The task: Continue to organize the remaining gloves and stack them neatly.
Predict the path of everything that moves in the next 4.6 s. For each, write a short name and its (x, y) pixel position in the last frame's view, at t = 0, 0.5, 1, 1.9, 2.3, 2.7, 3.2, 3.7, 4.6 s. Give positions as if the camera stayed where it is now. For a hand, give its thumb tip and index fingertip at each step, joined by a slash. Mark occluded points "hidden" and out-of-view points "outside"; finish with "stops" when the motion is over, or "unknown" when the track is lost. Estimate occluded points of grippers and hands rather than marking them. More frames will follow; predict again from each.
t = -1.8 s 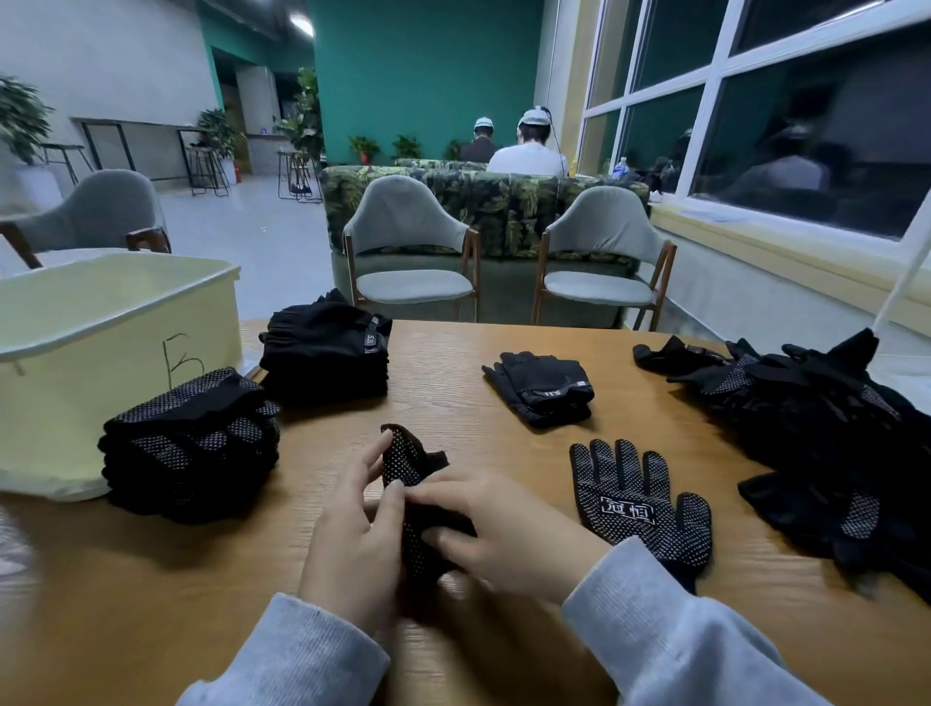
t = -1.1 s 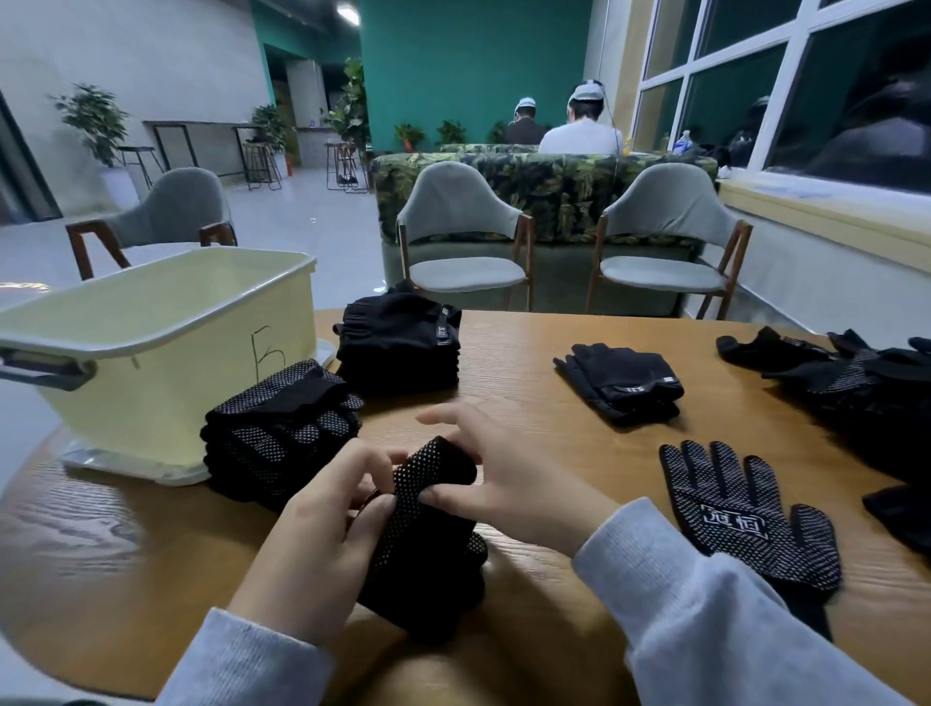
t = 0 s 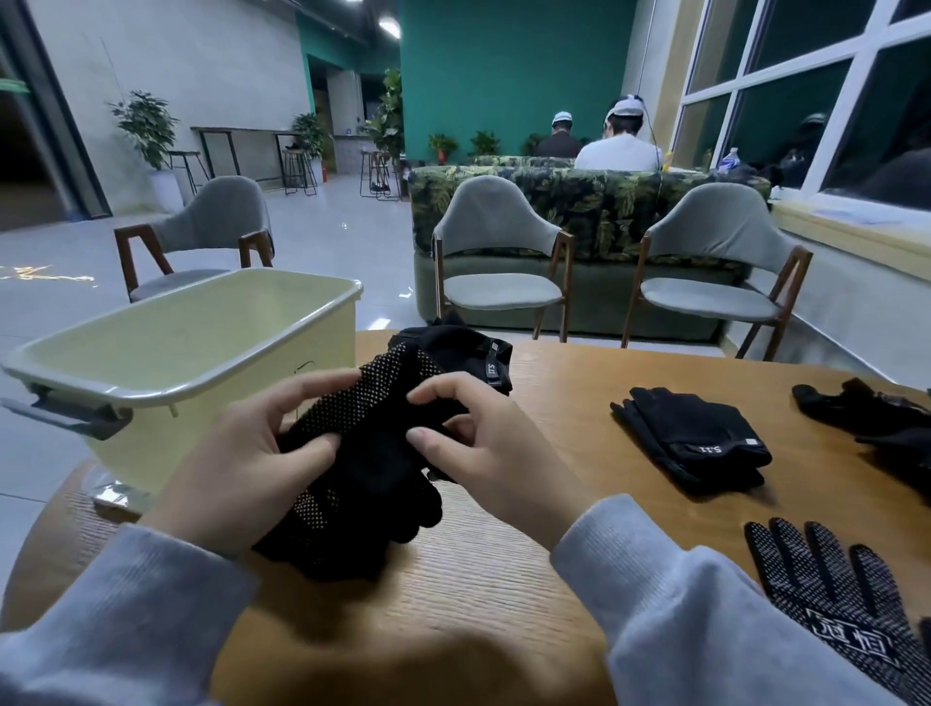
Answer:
folded pair of black dotted gloves: (371, 437) (337, 426) (348, 446) (328, 442) stops
left hand: (355, 439)/(373, 370) (303, 420)/(322, 398) (344, 437)/(343, 392) (515, 487)/(474, 416) (657, 528)/(586, 454) (708, 568)/(638, 463) (753, 596)/(699, 489) (751, 590)/(707, 519) (745, 596)/(721, 532)
right hand: (407, 432)/(409, 402) (349, 416)/(346, 387) (357, 441)/(360, 422) (564, 478)/(566, 415) (761, 541)/(755, 462) (796, 608)/(808, 549) (885, 555)/(892, 499) outside outside

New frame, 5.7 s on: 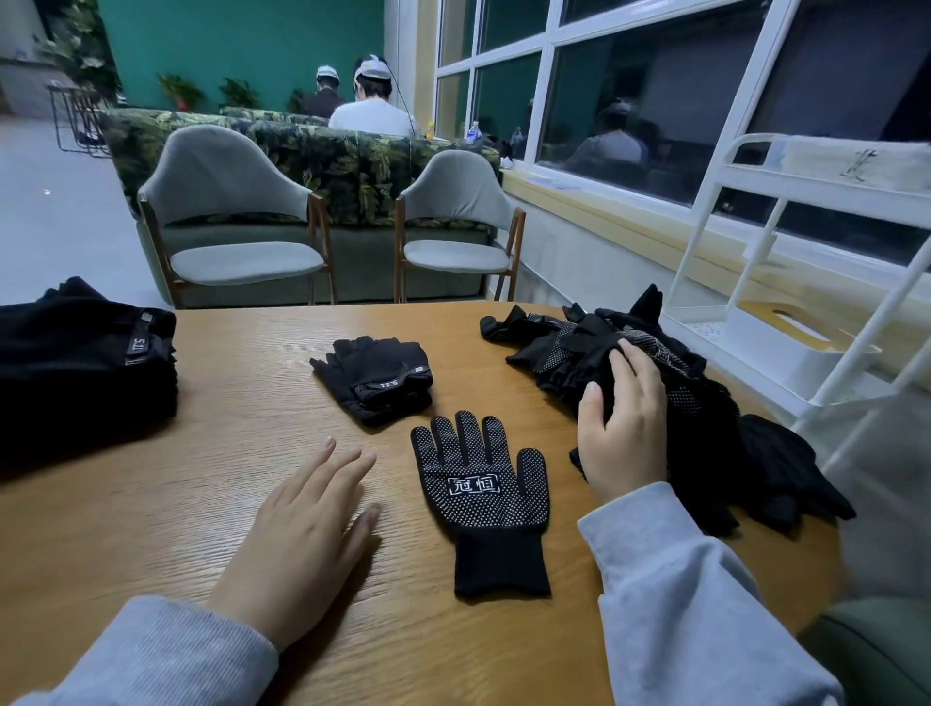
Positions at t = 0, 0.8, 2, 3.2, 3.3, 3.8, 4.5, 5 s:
black knit glove: (604, 364) (333, 473) (257, 489) (292, 545) stops
black fingerless 5.11 glove: (611, 371) (358, 443) (369, 475) (371, 469) (381, 470) (348, 414) (343, 321) (370, 357)
left hand: (379, 500)/(371, 457) (319, 502)/(324, 431) (169, 563)/(216, 485) (339, 508)/(351, 488) (338, 508)/(345, 496) (321, 492)/(326, 482) (329, 388)/(333, 364) (358, 418)/(362, 362)
right hand: (598, 379)/(610, 352) (325, 472)/(322, 418) (370, 524)/(346, 500) (387, 487)/(378, 440) (401, 482)/(400, 442) (429, 429)/(398, 420) (412, 322)/(390, 319) (430, 363)/(398, 341)

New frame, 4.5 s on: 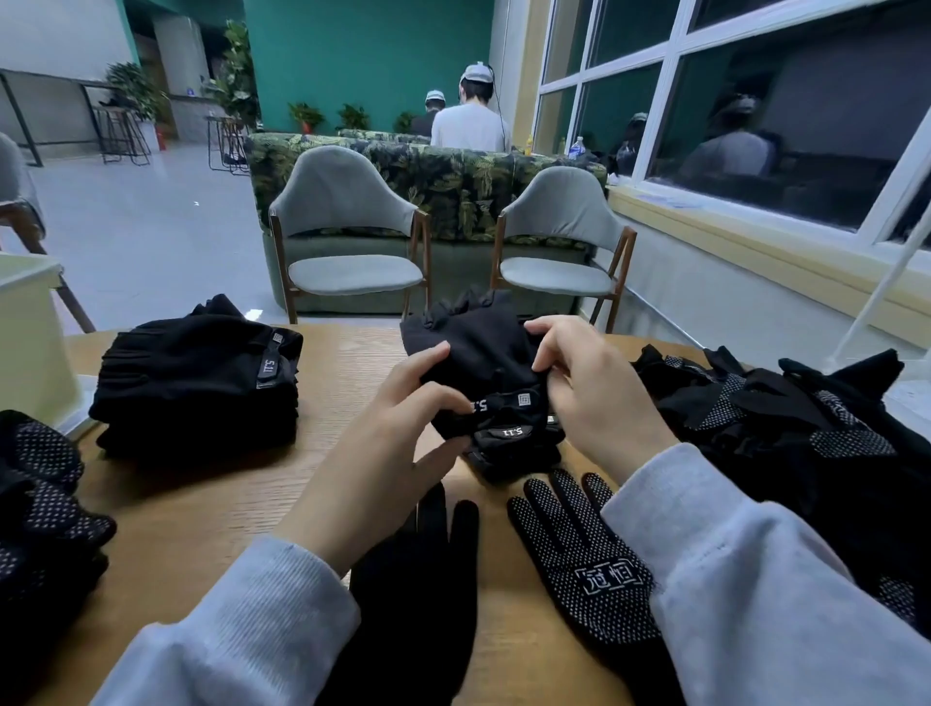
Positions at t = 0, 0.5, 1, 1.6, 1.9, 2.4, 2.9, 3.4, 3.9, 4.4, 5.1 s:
black fingerless 5.11 glove: (480, 364) (494, 398) (506, 408) stops
black dotted glove with white logo: hidden hidden hidden hidden hidden hidden hidden hidden (874, 543) (763, 544) (770, 579)
left hand: (460, 442)/(470, 417) (482, 473)/(488, 407) (516, 592)/(520, 484) outside/(486, 525) (459, 650)/(486, 516) (504, 648)/(498, 507) (512, 591)/(502, 518) (554, 686)/(539, 573) outside/(568, 572) outside/(567, 565) outside
right hand: (558, 370)/(538, 367) (561, 412)/(523, 382) (638, 464)/(619, 409) (806, 539)/(791, 489) (808, 526)/(809, 471) (838, 493)/(864, 457) (856, 508)/(920, 489) (861, 529)/(893, 475) (805, 564)/(750, 545) (776, 524)/(821, 472) (792, 553)/(799, 533)

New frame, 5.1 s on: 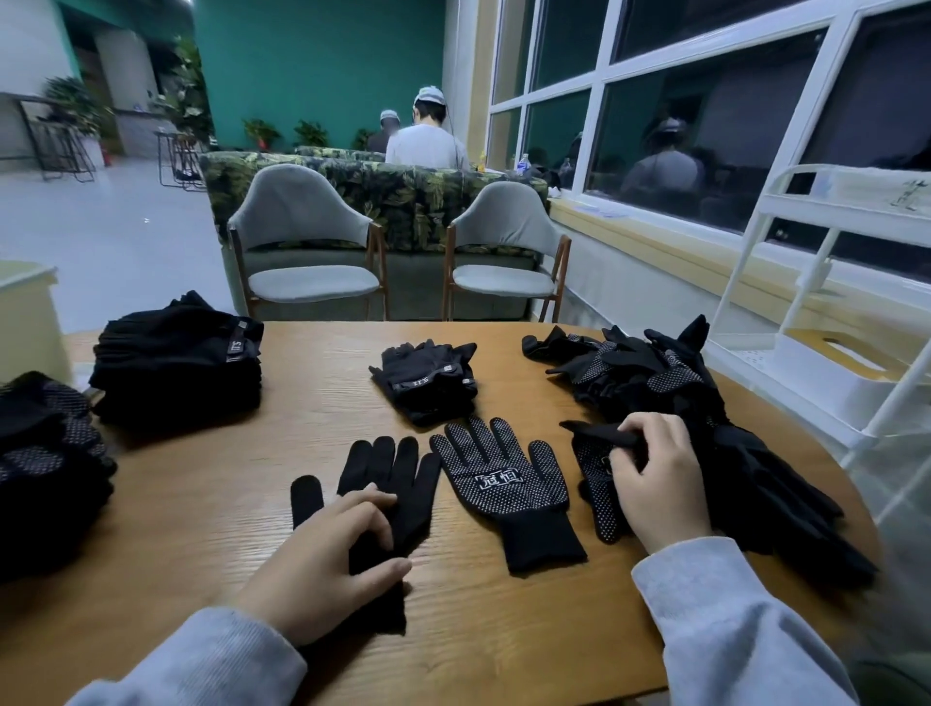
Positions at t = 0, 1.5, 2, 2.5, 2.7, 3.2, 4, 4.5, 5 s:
black dotted glove with white logo: (604, 466) (564, 483) (486, 427) (407, 422) (397, 420) (383, 403) (370, 520) (373, 523) (363, 531)
left hand: (413, 586)/(385, 555) (546, 501)/(555, 424) (466, 456)/(453, 373) (379, 470)/(375, 377) (352, 448)/(342, 359) (351, 428)/(353, 413) (313, 592)/(339, 580) (319, 631)/(356, 601) (322, 627)/(352, 625)
right hand: (618, 448)/(619, 432) (606, 477)/(624, 444) (591, 468)/(594, 460) (426, 416)/(409, 408) (431, 398)/(410, 393) (432, 413)/(411, 404) (423, 562)/(402, 568) (417, 557)/(400, 572) (423, 540)/(390, 563)

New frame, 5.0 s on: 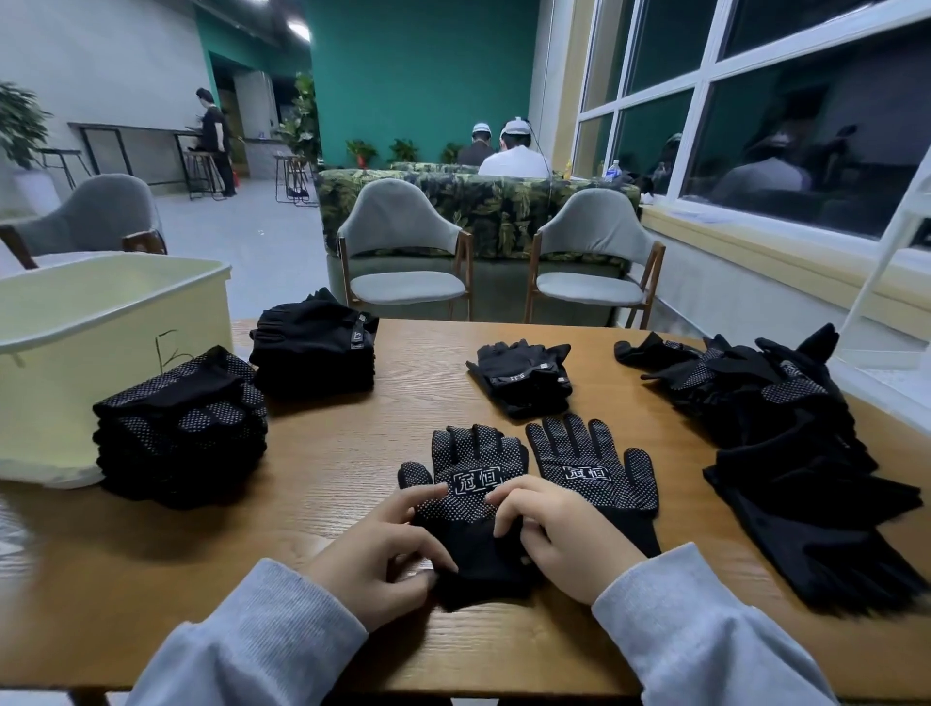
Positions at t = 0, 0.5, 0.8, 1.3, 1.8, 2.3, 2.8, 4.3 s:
left hand: (440, 578)/(466, 580) (443, 458)/(445, 427) (447, 444)/(448, 419) (456, 433)/(481, 423) (468, 431)/(469, 424) (485, 422)/(484, 416) (479, 428)/(490, 406) (465, 611)/(465, 555)
right hand: (524, 520)/(494, 536) (520, 452)/(497, 428) (499, 438)/(482, 418) (505, 450)/(470, 428) (507, 435)/(490, 408) (502, 443)/(490, 429) (505, 445)/(501, 428) (518, 557)/(519, 540)

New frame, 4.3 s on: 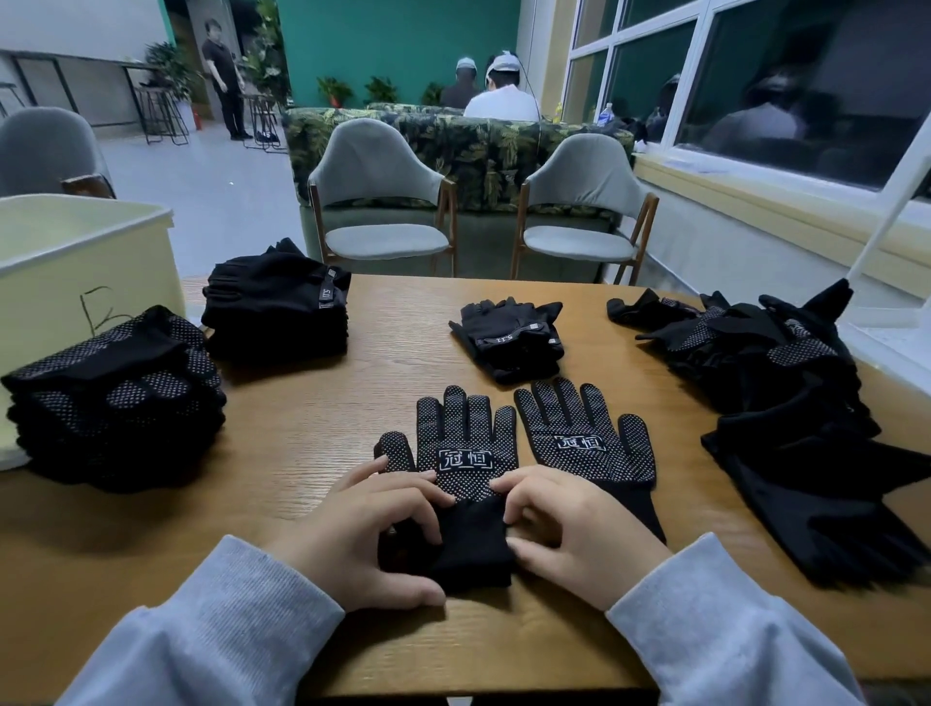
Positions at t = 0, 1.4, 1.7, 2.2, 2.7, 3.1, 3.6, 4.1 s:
black dotted glove with white logo: (458, 488) (455, 434) (452, 440) (419, 431) (333, 450) (277, 495) (236, 473) (165, 401)
left hand: (446, 601)/(446, 539) (421, 437)/(442, 410) (413, 440)/(417, 429) (405, 457)/(405, 427) (319, 426)/(312, 396) (260, 448)/(266, 412) (197, 476)/(216, 456) (122, 409)/(135, 359)
right hand: (505, 538)/(506, 520) (476, 452)/(466, 403) (470, 469)/(462, 426) (432, 438)/(432, 433) (337, 465)/(313, 447) (306, 448)/(305, 346) (256, 421)/(260, 388) (230, 382)/(243, 360)

